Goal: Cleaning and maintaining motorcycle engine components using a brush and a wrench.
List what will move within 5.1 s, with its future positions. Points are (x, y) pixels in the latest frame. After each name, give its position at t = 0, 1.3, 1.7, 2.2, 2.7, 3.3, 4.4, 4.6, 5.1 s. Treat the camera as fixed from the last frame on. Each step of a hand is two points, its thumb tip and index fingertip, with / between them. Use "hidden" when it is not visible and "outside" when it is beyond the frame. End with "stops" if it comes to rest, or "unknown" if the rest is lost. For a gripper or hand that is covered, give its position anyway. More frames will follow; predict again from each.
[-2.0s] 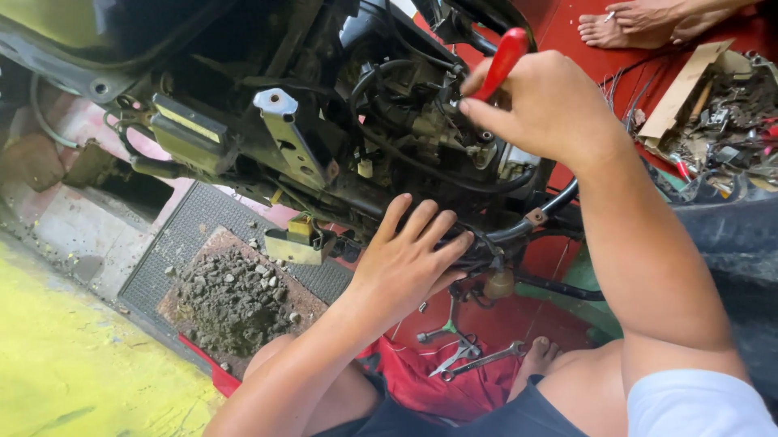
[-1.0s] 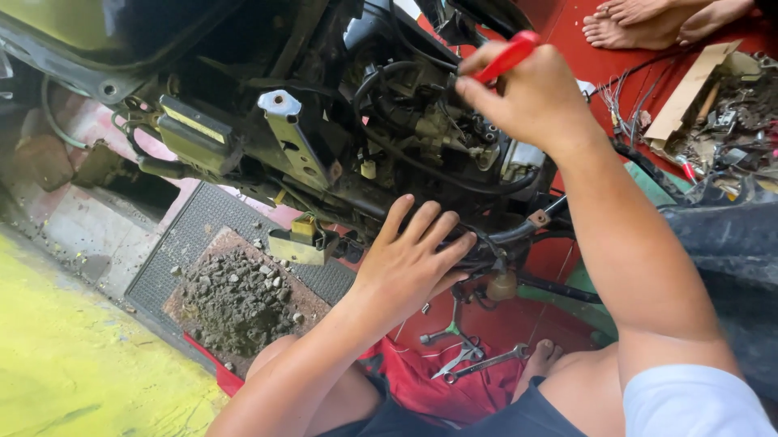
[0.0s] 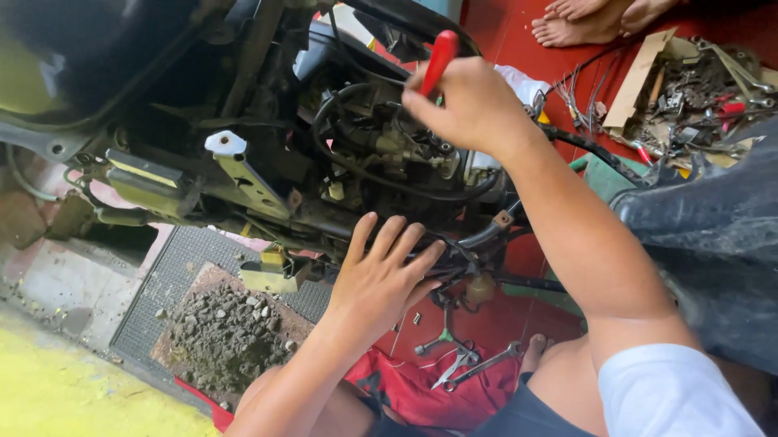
red-handled brush: (434, 70) (432, 77) (393, 104) (376, 108) (364, 81) (358, 88) (320, 53) outside (331, 23)
left hand: (430, 280)/(436, 238) (430, 279)/(433, 239) (430, 278)/(430, 238) (431, 278)/(431, 240) (429, 278)/(429, 244) (431, 300)/(428, 265) (355, 266)/(347, 251) (363, 270)/(355, 253) (362, 272)/(355, 256)
right hand: (412, 100)/(413, 84) (413, 111)/(416, 108) (381, 138)/(379, 130) (363, 127)/(364, 120) (333, 112)/(330, 97) (309, 100)/(303, 80) (271, 79)/(257, 59) outside (279, 48)/(274, 17)

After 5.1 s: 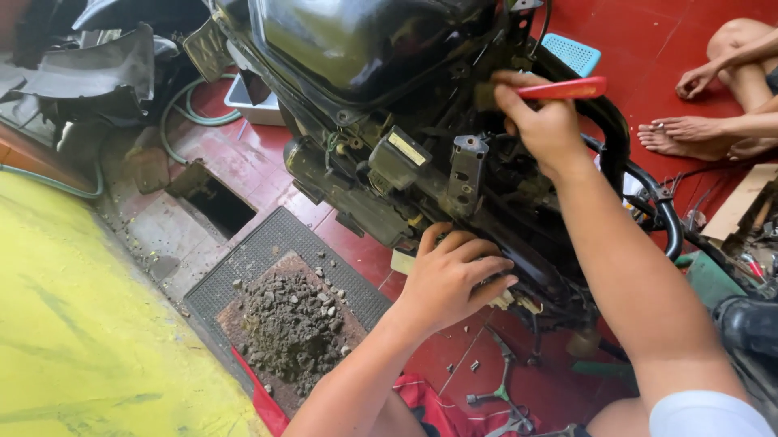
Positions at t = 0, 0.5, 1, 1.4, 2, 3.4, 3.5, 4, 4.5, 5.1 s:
red-handled brush: (542, 92) (537, 106) (545, 100) (584, 187) (637, 247) (553, 339) (554, 344) (594, 333) (645, 310) (652, 292)
left hand: (512, 274)/(504, 260) (509, 275)/(504, 259) (509, 277)/(504, 261) (513, 277)/(510, 264) (488, 270)/(488, 254) (496, 290)/(494, 279) (494, 289)/(493, 279) (518, 312)/(516, 300) (531, 336)/(533, 314) (527, 345)/(532, 323)
right hand: (496, 95)/(497, 75) (507, 96)/(500, 87) (517, 85)/(512, 83) (542, 180)/(544, 163) (587, 241)/(587, 225) (522, 318)/(523, 311) (520, 316)/(519, 308) (545, 315)/(546, 316) (598, 278)/(601, 281) (618, 271)/(617, 296)

